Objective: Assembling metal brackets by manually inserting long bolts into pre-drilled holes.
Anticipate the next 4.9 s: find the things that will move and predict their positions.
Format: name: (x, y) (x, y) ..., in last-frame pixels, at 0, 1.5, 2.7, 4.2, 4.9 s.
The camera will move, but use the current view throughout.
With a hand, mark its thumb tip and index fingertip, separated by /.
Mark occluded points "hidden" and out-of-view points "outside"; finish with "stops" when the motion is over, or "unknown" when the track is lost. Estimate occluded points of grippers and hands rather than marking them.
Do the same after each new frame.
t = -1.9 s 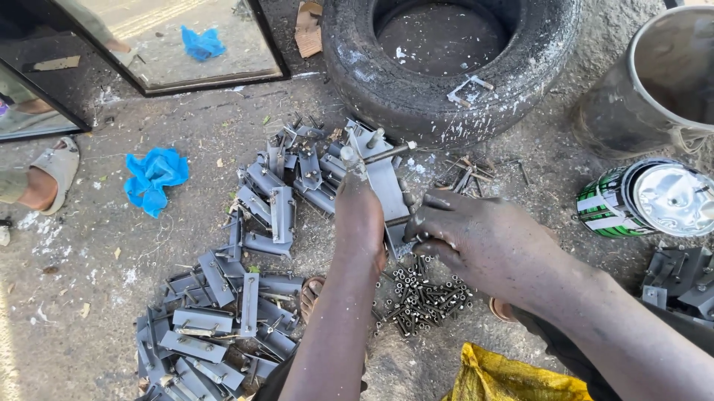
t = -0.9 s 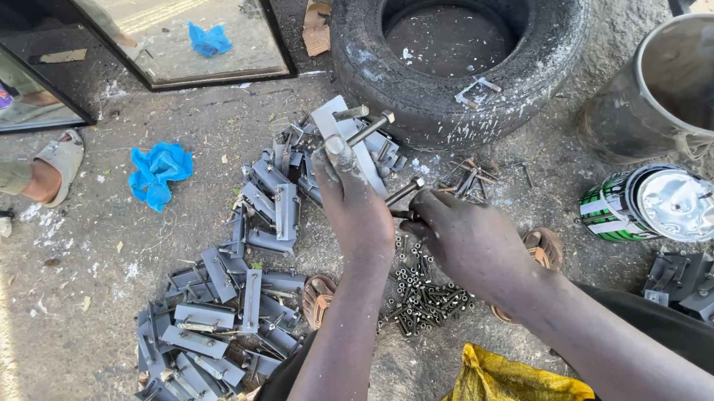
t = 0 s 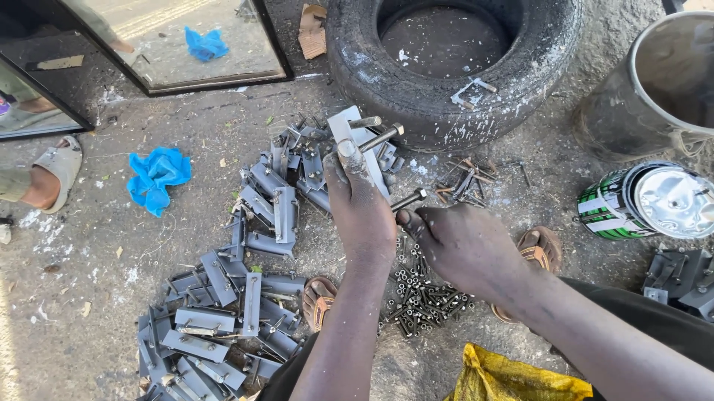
grey metal bracket with long bolts: (366, 165) (372, 177) (377, 201) (431, 205) (424, 199)
silver hex nut: hidden (425, 209) (437, 237) (471, 251) (462, 257)
left hand: (345, 151)/(346, 149) (350, 153)/(380, 158) (354, 188)/(362, 192) (403, 185)/(397, 187) (410, 187)/(397, 184)
right hand: (419, 228)/(427, 244) (451, 283)/(442, 279) (440, 278)/(442, 279) (448, 155)/(454, 147) (442, 159)/(444, 148)

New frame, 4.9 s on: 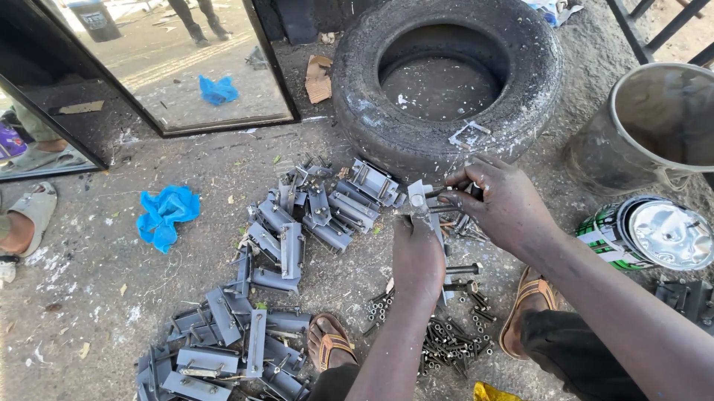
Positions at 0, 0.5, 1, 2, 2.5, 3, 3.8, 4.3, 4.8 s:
grey metal bracket with long bolts: (432, 232) (435, 230) (432, 228) (426, 222) (426, 219) (426, 205) (424, 205) (428, 199) (427, 198)
left hand: (419, 220)/(405, 217) (428, 215)/(414, 212) (424, 210)/(409, 208) (425, 216)/(423, 212) (422, 213)/(428, 222) (425, 197)/(420, 202) (423, 198)/(417, 198) (431, 195)/(423, 201) (427, 190)/(422, 197)
right hand: (448, 194)/(449, 185) (451, 197)/(452, 185) (456, 189)/(452, 190) (458, 190)/(463, 186) (451, 188)/(457, 196) (468, 179)/(468, 182) (465, 188)/(462, 173) (470, 173)/(476, 174) (469, 175)/(470, 172)

